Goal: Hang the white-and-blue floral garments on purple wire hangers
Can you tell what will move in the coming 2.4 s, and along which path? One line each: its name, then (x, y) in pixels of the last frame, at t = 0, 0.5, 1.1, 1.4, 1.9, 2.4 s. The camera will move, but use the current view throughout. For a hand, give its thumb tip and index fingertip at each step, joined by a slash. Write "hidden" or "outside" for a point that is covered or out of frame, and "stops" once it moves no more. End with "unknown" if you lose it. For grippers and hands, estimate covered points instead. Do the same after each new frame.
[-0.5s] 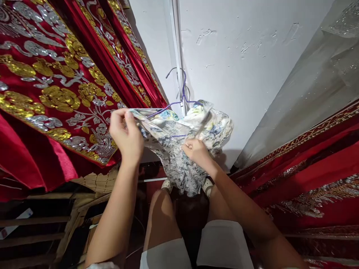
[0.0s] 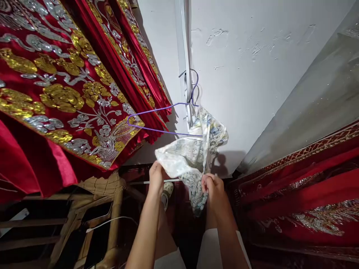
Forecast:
white-and-blue floral garment: (195, 155) (216, 183) (195, 180) (181, 175) (177, 165) (170, 174)
left hand: (164, 158)/(165, 158) (213, 180)/(216, 183) (177, 178)/(166, 182) (148, 162)/(147, 166) (140, 154)/(141, 158) (118, 137)/(115, 149)
right hand: (202, 176)/(203, 187) (215, 160)/(198, 171) (201, 140)/(199, 134) (205, 137)/(201, 135) (207, 142)/(211, 143) (203, 149)/(212, 151)

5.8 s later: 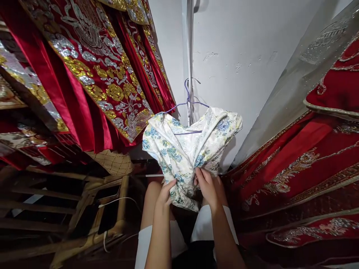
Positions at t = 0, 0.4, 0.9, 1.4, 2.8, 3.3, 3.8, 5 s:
white-and-blue floral garment: (188, 153) (184, 155) (195, 147) (191, 150) (187, 166) (189, 166) (187, 157) (201, 147)
purple wire hanger: (189, 114) (189, 114) (189, 114) (189, 114) (189, 114) (189, 114) (189, 114) (191, 101)
right hand: (196, 168)/(196, 181) (198, 171)/(199, 181) (192, 158)/(190, 163) (191, 120)/(189, 124) (191, 146)/(191, 156) (190, 134)/(191, 133) (204, 129)/(208, 132) unknown

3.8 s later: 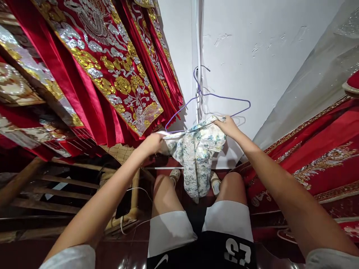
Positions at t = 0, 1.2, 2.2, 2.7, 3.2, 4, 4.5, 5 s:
white-and-blue floral garment: (196, 151) (211, 140) (207, 133) (216, 174) (203, 154) (194, 144) (197, 142) (204, 139)
purple wire hanger: (204, 108) (201, 92) (200, 82) (207, 123) (219, 108) (202, 106) stops
left hand: (164, 143)/(165, 145) (187, 88)/(188, 93) (177, 89)/(176, 93) (193, 119)/(196, 121) unknown

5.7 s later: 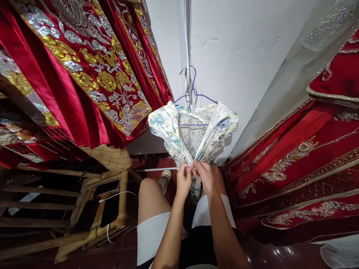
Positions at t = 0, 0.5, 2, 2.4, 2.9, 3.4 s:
white-and-blue floral garment: (194, 140) (193, 138) (195, 167) (190, 178) (188, 159) (189, 148)
left hand: (191, 168)/(191, 171) (196, 169)/(196, 172) (183, 159)/(185, 162) (184, 159)/(183, 144) (173, 155)/(159, 158) (159, 128)/(156, 132)
right hand: (194, 161)/(194, 169) (196, 104)/(196, 109) (199, 164)/(197, 172) (189, 154)/(186, 153) (198, 120)/(196, 117) (215, 126)/(216, 128)

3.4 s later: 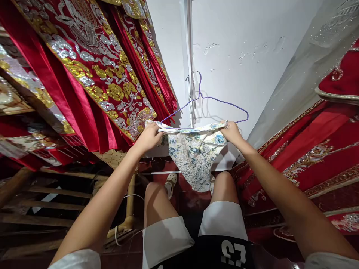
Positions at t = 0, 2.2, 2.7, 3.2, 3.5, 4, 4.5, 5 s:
white-and-blue floral garment: (194, 152) hidden hidden (190, 151) (186, 150) (197, 142) (195, 143) (191, 141)
purple wire hanger: (202, 110) hidden hidden (192, 109) stops
right hand: (220, 129)/(220, 131) (211, 162)/(208, 135) (218, 170)/(210, 167) (201, 170)/(201, 178) (202, 165)/(204, 176) (198, 167)/(201, 175) (200, 108)/(204, 112) (195, 123)/(195, 129)

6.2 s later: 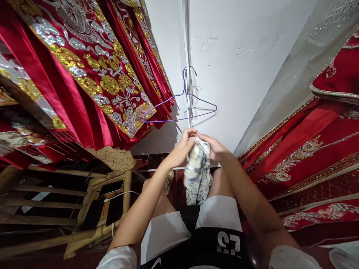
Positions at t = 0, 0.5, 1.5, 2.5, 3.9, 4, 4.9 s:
white-and-blue floral garment: (197, 170) (184, 160) (189, 150) (195, 144) (183, 154) (193, 149) (190, 138)
purple wire hanger: (183, 107) (183, 107) (197, 106) (184, 102) (194, 119) (209, 106) (192, 107)
left hand: (197, 141)/(201, 140) (163, 152)/(159, 156) (163, 115)/(167, 114) (161, 105)/(164, 106) (189, 106)/(189, 105) unknown
right hand: (196, 135)/(193, 145) (196, 123)/(192, 121) (205, 128)/(205, 132) (223, 101)/(211, 107) (229, 121)/(227, 127) (239, 113)/(236, 118) (187, 152)/(186, 161)

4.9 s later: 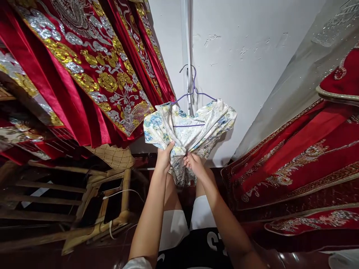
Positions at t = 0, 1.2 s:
left hand: (175, 140)/(169, 132) (194, 171)/(195, 169)
right hand: (187, 152)/(185, 161) (195, 171)/(192, 177)

